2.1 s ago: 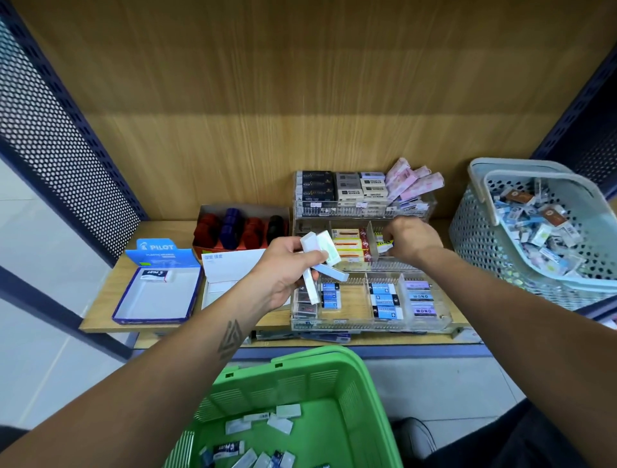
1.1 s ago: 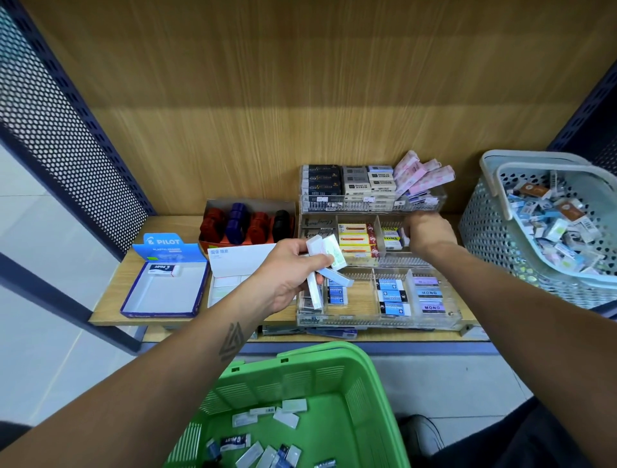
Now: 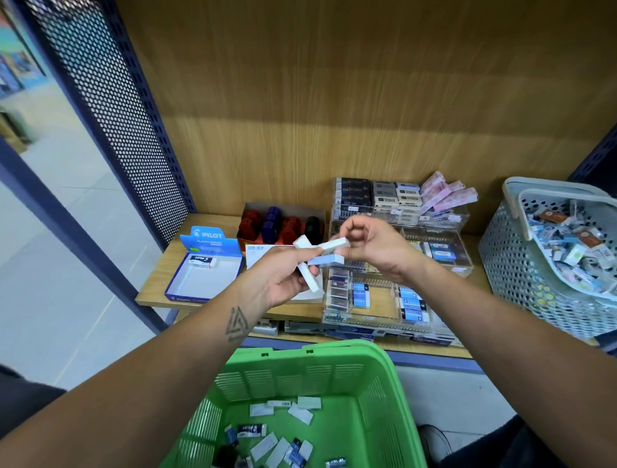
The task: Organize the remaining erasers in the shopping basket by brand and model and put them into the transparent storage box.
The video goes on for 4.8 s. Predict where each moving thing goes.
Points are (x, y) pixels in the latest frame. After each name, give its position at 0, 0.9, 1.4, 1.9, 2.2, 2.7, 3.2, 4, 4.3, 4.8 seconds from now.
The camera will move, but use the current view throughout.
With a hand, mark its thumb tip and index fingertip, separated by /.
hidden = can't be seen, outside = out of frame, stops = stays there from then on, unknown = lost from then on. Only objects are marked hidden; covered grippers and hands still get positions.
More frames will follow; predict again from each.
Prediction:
pale blue sleeved eraser: (326, 261) (252, 282) (256, 282) (291, 269) (379, 259) (458, 309) hidden hidden hidden hidden
long white eraser: (308, 277) (236, 298) (243, 300) (264, 300) (306, 298) (358, 313) (368, 314) (355, 282) (341, 275) hidden
white rectangular eraser: (304, 244) (230, 261) (236, 262) (263, 259) (309, 257) (354, 270) (362, 274) (325, 268) (314, 261) (231, 260)
left hand: (320, 255)/(318, 254) (242, 273)/(242, 272) (248, 270)/(249, 269) (275, 268)/(280, 273) (323, 269)/(324, 274) (366, 284)/(366, 284) (375, 287)/(376, 287) (341, 279)/(343, 279) (329, 276)/(327, 272) (245, 262)/(246, 269)
right hand: (335, 259)/(337, 243) (292, 287)/(286, 287) (256, 277)/(261, 280) (293, 282)/(291, 267) (387, 272)/(385, 256) (473, 308)/(465, 303) (462, 308)/(452, 297) (362, 286)/(358, 279) (342, 289)/(343, 274) (290, 294)/(291, 284)

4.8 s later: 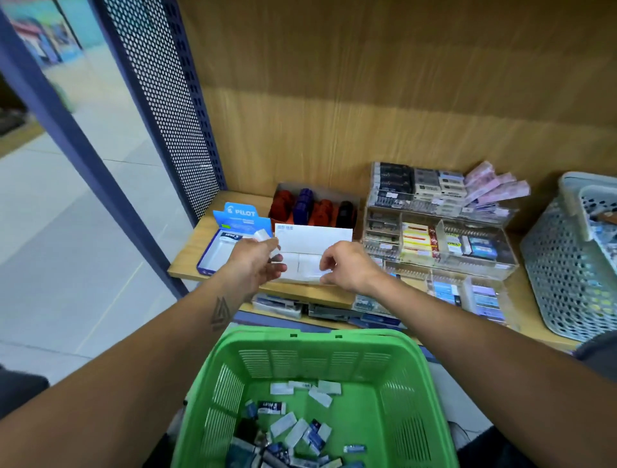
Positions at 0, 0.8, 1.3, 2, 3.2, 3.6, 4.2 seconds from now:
white rectangular eraser: (264, 239) (275, 255) (312, 251) (322, 262) hidden hidden (307, 260)
left hand: (278, 242)/(279, 249) (287, 262)/(284, 261) (301, 248)/(304, 254) (293, 282)/(313, 275) (288, 284)/(314, 272) (293, 273)/(312, 261) (300, 238)/(306, 244)
right hand: (321, 278)/(322, 268) (319, 271)/(308, 271) (317, 257)/(316, 242) (342, 254)/(332, 252) (345, 260)/(336, 262) (338, 258)/(327, 255) (315, 267)/(311, 254)

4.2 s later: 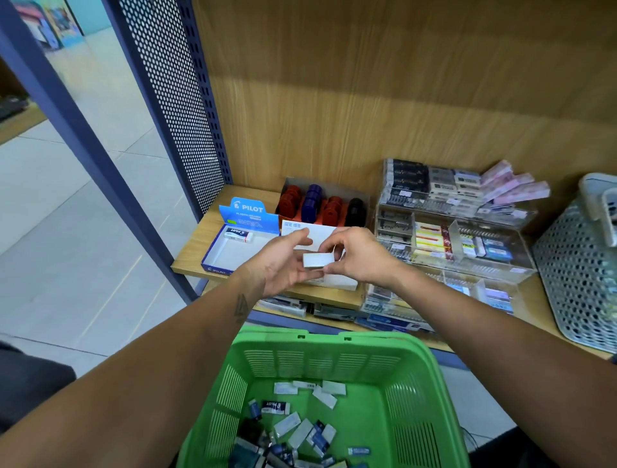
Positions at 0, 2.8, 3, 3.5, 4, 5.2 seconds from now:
handful of assorted erasers: hidden (288, 452) (291, 420) (307, 383) (320, 320) (316, 319)
pale blue and white eraser: hidden hidden hidden (384, 384) (382, 330) (397, 344)
gray eraser with script lettering: hidden hidden (305, 406) (341, 352) (353, 286) (349, 302)
purple sleeved eraser: hidden hidden hidden (333, 384) (339, 304) hidden
left hand: (312, 237)/(317, 242) (284, 457)/(282, 440) (292, 421)/(290, 412) (324, 380)/(323, 377) (348, 323)/(339, 304) (345, 313)/(337, 303)
right hand: (326, 267)/(322, 253) outside/(287, 457) (305, 435)/(306, 429) (347, 385)/(342, 377) (351, 309)/(340, 304) (351, 312)/(349, 307)

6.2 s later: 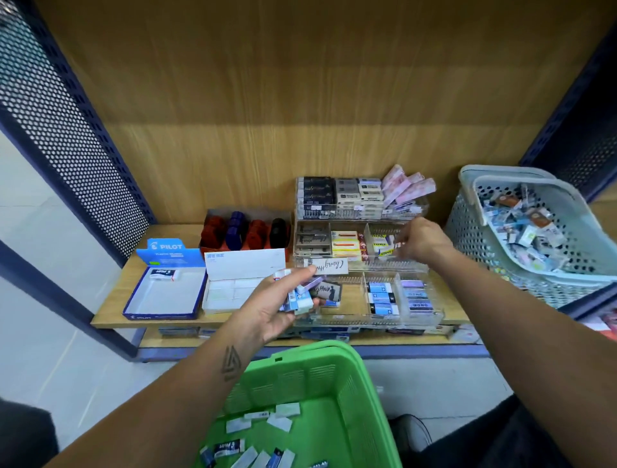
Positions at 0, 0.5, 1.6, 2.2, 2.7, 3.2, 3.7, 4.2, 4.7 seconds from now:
handful of assorted erasers: (297, 297) (296, 300) (268, 304) (312, 310) (315, 319) (312, 315) (295, 310) (269, 303) (260, 303)
pale blue and white eraser: hidden hidden (330, 248) (423, 280) (411, 286) hidden hidden hidden hidden
gray eraser with script lettering: (330, 266) (328, 271) (298, 269) (345, 280) (349, 288) (346, 285) (328, 270) (319, 244) (312, 249)
gray eraser with script lettering: (327, 290) (325, 295) (296, 295) (342, 305) (344, 313) (341, 310) (325, 298) (298, 288) (287, 288)
purple sleeved eraser: (312, 284) (311, 287) (283, 288) (328, 296) (331, 303) (328, 301) (310, 292) (283, 276) (274, 275)
left hand: (318, 274)/(318, 278) (316, 278)/(317, 283) (285, 278)/(285, 283) (333, 287)/(330, 290) (336, 296)/(333, 299) (333, 292)/(329, 296) (316, 281)/(318, 287) (286, 284)/(286, 280) (277, 283)/(278, 279)
right hand: (391, 251)/(396, 240) (393, 243)/(392, 241) (339, 270)/(331, 250) (441, 284)/(429, 274) (427, 286)/(417, 280) (404, 274)/(394, 272) (330, 280)/(322, 267) (317, 255)/(317, 241) (335, 255)/(316, 248)

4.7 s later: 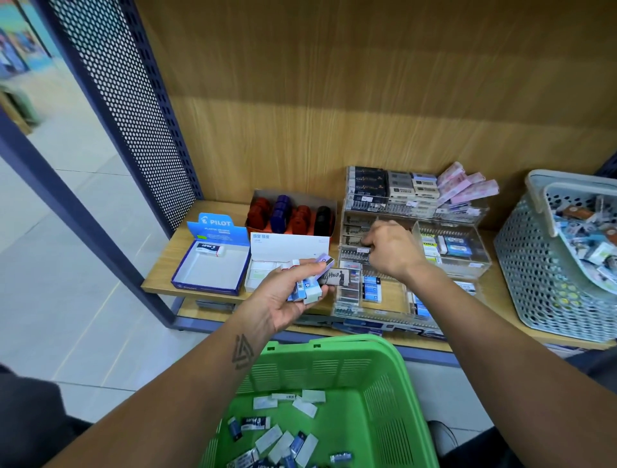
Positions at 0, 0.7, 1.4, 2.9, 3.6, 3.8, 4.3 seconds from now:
gray eraser with script lettering: (335, 277) (333, 272) (331, 269) (363, 224) hidden hidden hidden
dark gray sleeved eraser: hidden hidden hidden (321, 268) (332, 273) (329, 274) (366, 239)
purple sleeved eraser: (323, 262) (320, 258) (318, 256) (314, 252) (317, 258) (319, 256) (316, 253)
left hand: (327, 271)/(325, 267) (324, 266)/(323, 263) (322, 262)/(319, 261) (319, 255)/(317, 257) (320, 261)/(324, 261) (324, 261)/(327, 258) (320, 255)/(324, 253)
right hand: (384, 250)/(362, 241) (385, 245)/(365, 222) (358, 260)/(333, 246) (365, 219)/(373, 221) (340, 276)/(330, 256) (344, 280)/(337, 264) (378, 249)/(378, 232)

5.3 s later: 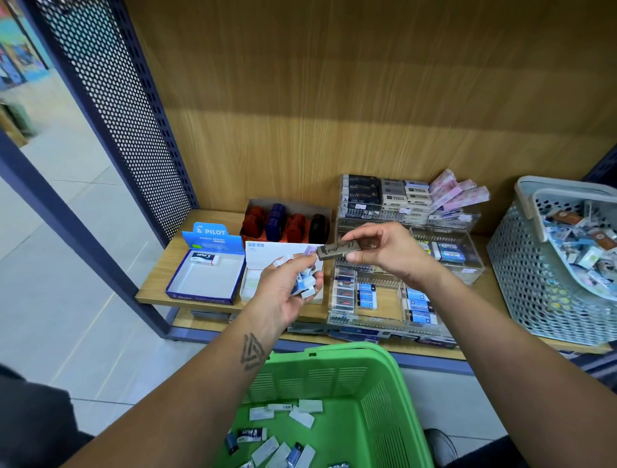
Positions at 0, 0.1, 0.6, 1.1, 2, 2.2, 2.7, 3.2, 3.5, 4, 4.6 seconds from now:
handful of assorted erasers: (305, 283) (301, 280) (298, 283) (304, 285) (317, 293) (329, 292) (333, 300) (371, 320) (369, 323) (364, 325) (367, 317)
dark gray sleeved eraser: (338, 249) (358, 235) (355, 236) stops
purple sleeved eraser: (310, 253) (306, 251) (304, 253) (315, 259) (348, 267) (365, 268) (413, 261) (461, 304) (454, 302) hidden hidden
small blue, black and white eraser: hidden hidden hidden hidden hidden (334, 286) (351, 287) (393, 302) (393, 304) (398, 305) (427, 300)
left hand: (318, 256)/(315, 255) (316, 253)/(313, 254) (312, 258)/(310, 258) (317, 264)/(321, 266) (339, 275)/(340, 276) (350, 275)/(351, 274) (350, 300)/(354, 283) (391, 319)/(394, 307) (392, 321)/(388, 308) (391, 317)/(384, 303) (377, 312)/(378, 301)
right hand: (349, 255)/(347, 238) (363, 244)/(364, 229) (364, 236)/(365, 226) (376, 243)/(359, 225) (359, 281)/(356, 264) (372, 282)/(373, 267) (419, 271)/(417, 261) (479, 308)/(466, 304) (476, 304)/(463, 299) (398, 297)/(398, 285) (438, 306)/(436, 291)

